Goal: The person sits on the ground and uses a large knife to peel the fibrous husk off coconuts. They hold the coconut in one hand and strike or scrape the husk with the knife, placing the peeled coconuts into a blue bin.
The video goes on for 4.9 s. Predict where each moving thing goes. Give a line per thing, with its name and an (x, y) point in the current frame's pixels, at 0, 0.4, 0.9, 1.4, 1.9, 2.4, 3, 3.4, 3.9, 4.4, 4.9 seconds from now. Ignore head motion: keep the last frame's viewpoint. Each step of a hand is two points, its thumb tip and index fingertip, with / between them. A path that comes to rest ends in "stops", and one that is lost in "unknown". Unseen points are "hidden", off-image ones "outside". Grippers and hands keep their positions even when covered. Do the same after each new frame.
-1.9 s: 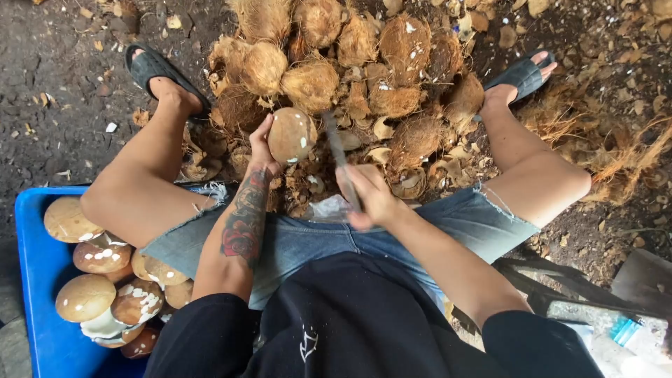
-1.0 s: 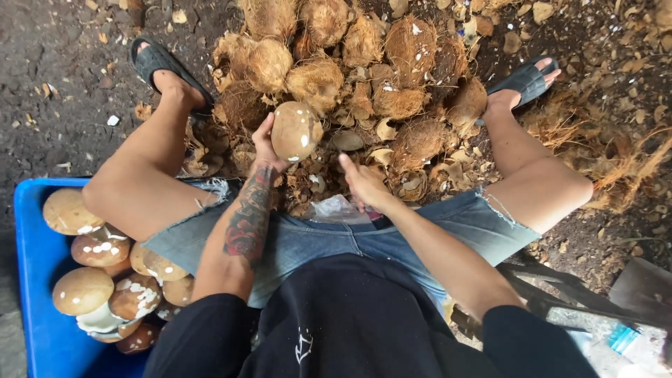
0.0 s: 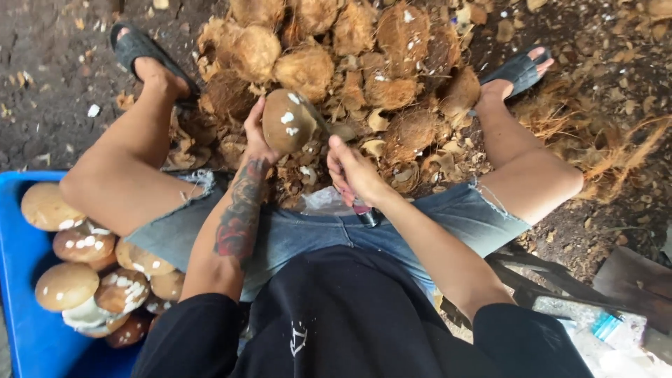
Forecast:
large curved knife: (335, 147) (320, 156) (319, 155) (331, 140) (366, 135) (322, 151) (315, 150) (342, 140) (327, 146) (329, 153) (335, 135)
smooth peeled coconut with white spots: (288, 121) (282, 120) (283, 122) (284, 120) (278, 126) (284, 127) (273, 118) (274, 121) (284, 123) (288, 122) (284, 126)
left hand: (266, 94)/(287, 94) (257, 98)/(284, 101) (259, 94)/(282, 96) (256, 95)/(281, 100) (242, 97)/(277, 74) (257, 103)/(282, 101) (240, 105)/(265, 97) (240, 97)/(281, 86) (256, 101)/(281, 99) (264, 97)/(283, 97) (252, 101)/(291, 96)
right hand: (338, 138)/(338, 174) (322, 178)/(328, 179) (318, 165)/(331, 190) (343, 136)/(340, 174) (370, 176)/(346, 180) (317, 162)/(328, 166) (305, 165)/(320, 169) (342, 157)/(339, 169) (321, 166)/(333, 151) (325, 176)/(335, 153) (327, 159)/(335, 143)

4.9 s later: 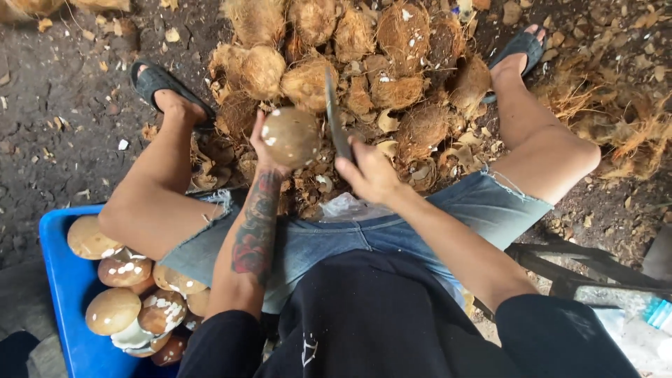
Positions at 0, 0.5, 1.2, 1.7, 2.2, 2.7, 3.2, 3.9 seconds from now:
large curved knife: (340, 139) (333, 154) (320, 183) (333, 163) (331, 159) (350, 128) (368, 130) (276, 177)
smooth peeled coconut with white spots: (291, 136) (293, 130) (303, 142) (311, 140) (310, 139) (305, 143) (299, 135) (186, 149)
left hand: (258, 117)/(295, 106) (262, 110)/(294, 107) (282, 116)/(302, 119) (294, 110)/(309, 114) (293, 111)/(307, 114) (280, 113)/(308, 107) (274, 107)/(312, 110) (120, 174)/(171, 112)
right hand: (334, 163)/(341, 147) (328, 174)/(338, 155) (326, 205)/(338, 176) (326, 180)/(347, 168) (330, 175)/(343, 167) (348, 142)/(354, 148) (363, 133)/(368, 152) (300, 213)/(301, 207)

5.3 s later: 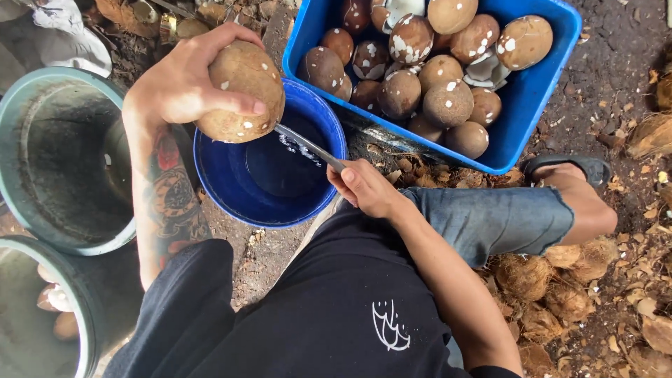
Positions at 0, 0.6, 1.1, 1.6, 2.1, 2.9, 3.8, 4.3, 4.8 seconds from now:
large curved knife: (323, 155) (339, 157) (342, 154) (345, 154) (346, 152) (351, 152) stops
smooth peeled coconut with white spots: (239, 92) (251, 89) (254, 87) (257, 86) (258, 84) (264, 83) stops
left hand: (262, 110)/(262, 53) (280, 107)/(273, 44) (285, 104)/(273, 45) (288, 103)/(273, 43) (287, 101)/(274, 43) (298, 101)/(284, 39) (300, 104)/(280, 42) (301, 103)/(268, 45) (306, 100)/(275, 40)
right hand: (345, 172)/(341, 194) (363, 173)/(353, 194) (366, 170)/(351, 190) (367, 167)/(352, 189) (367, 167)/(352, 188) (372, 167)/(357, 189) (374, 167)/(360, 192) (374, 165)/(357, 190) (377, 163)/(358, 187)

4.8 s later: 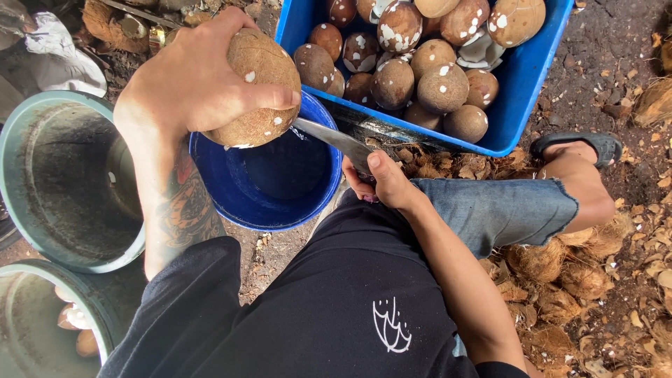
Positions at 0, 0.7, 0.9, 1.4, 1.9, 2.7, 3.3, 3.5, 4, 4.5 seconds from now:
large curved knife: (349, 146) (524, 149) (648, 280) (565, 349) (550, 331) (492, 297) (510, 297) (495, 273) (505, 283) (490, 274)
smooth peeled coconut with white spots: (250, 88) (493, 61) (652, 101) (594, 266) (520, 251) (522, 250) (531, 260) (522, 255) (521, 253) (510, 259)
left hand: (293, 98)/(257, 40) (483, 51)/(535, 21) (663, 98)/outside (629, 248)/(609, 276) (556, 243)/(533, 253) (560, 243)/(531, 253) (574, 251)/(546, 265) (557, 246)/(534, 258) (561, 245)/(531, 253) (551, 258)/(525, 259)
right hand: (371, 156)/(355, 183) (524, 179)/(503, 218) (660, 316)/(573, 297) (532, 336)/(512, 321) (503, 309)/(506, 312) (470, 283)/(460, 279) (476, 291)/(488, 292) (461, 275)/(469, 275) (474, 271)/(471, 272) (462, 274)/(472, 275)

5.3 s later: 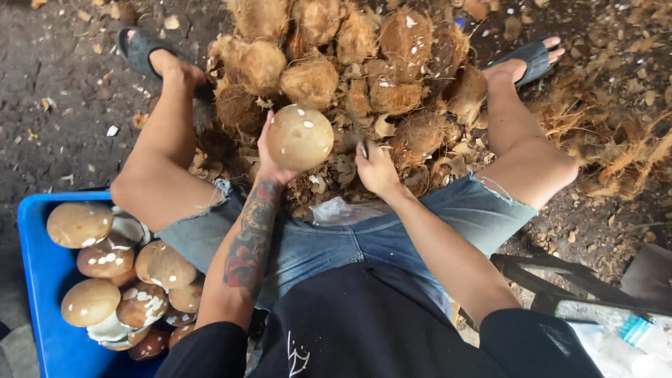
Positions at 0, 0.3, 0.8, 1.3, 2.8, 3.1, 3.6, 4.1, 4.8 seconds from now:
large curved knife: (360, 139) (339, 158) (329, 156) (355, 121) (376, 100) stops
smooth peeled coconut with white spots: (299, 138) (299, 134) (296, 140) (304, 144) (301, 134) (244, 124) (67, 256) (110, 226) (114, 220)
left hand: (273, 96)/(305, 96) (274, 115)/(297, 113) (276, 122)/(294, 119) (287, 120)/(306, 120) (266, 110)/(296, 112) (177, 137)/(228, 103) (5, 327)/(50, 259) (77, 276)/(111, 235) (45, 186)/(44, 183)
right hand: (355, 155)/(355, 158) (339, 171)/(339, 158) (334, 170)/(334, 158) (345, 149)/(357, 128) (317, 126)/(324, 114) (284, 102)/(278, 80) (94, 211)/(80, 205) (158, 210)/(146, 206) (167, 70)/(154, 59)

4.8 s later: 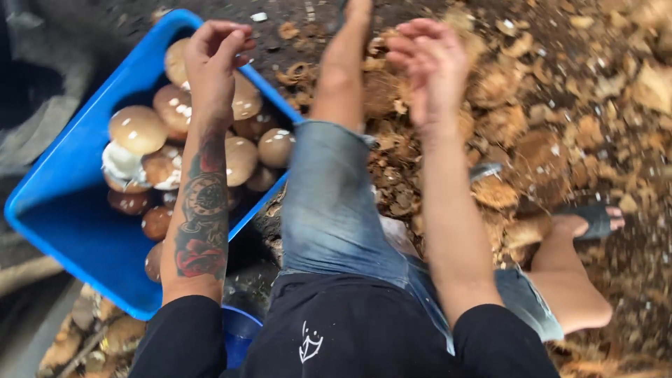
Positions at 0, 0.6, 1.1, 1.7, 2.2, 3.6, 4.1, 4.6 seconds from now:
large curved knife: (475, 174) (444, 188) (477, 183) (626, 282) (649, 295) (439, 195) (426, 196) (421, 190)
hairy brown coconut: (491, 231) (491, 231) (491, 231) (491, 231) (500, 226) (412, 142) stops
left hand: (244, 31)/(243, 27) (400, 143)/(400, 147) (413, 140)/(408, 137) (470, 235)/(500, 224) (475, 243)/(504, 221) (401, 115)/(406, 118) (403, 116)/(413, 122) (397, 113)/(410, 118)
right hand: (417, 39)/(417, 24) (433, 220)/(440, 217) (466, 210)/(470, 208) (612, 271)/(614, 263) (626, 274)/(633, 284) (422, 222)/(424, 226) (414, 221)/(414, 222) (405, 215)/(403, 221)

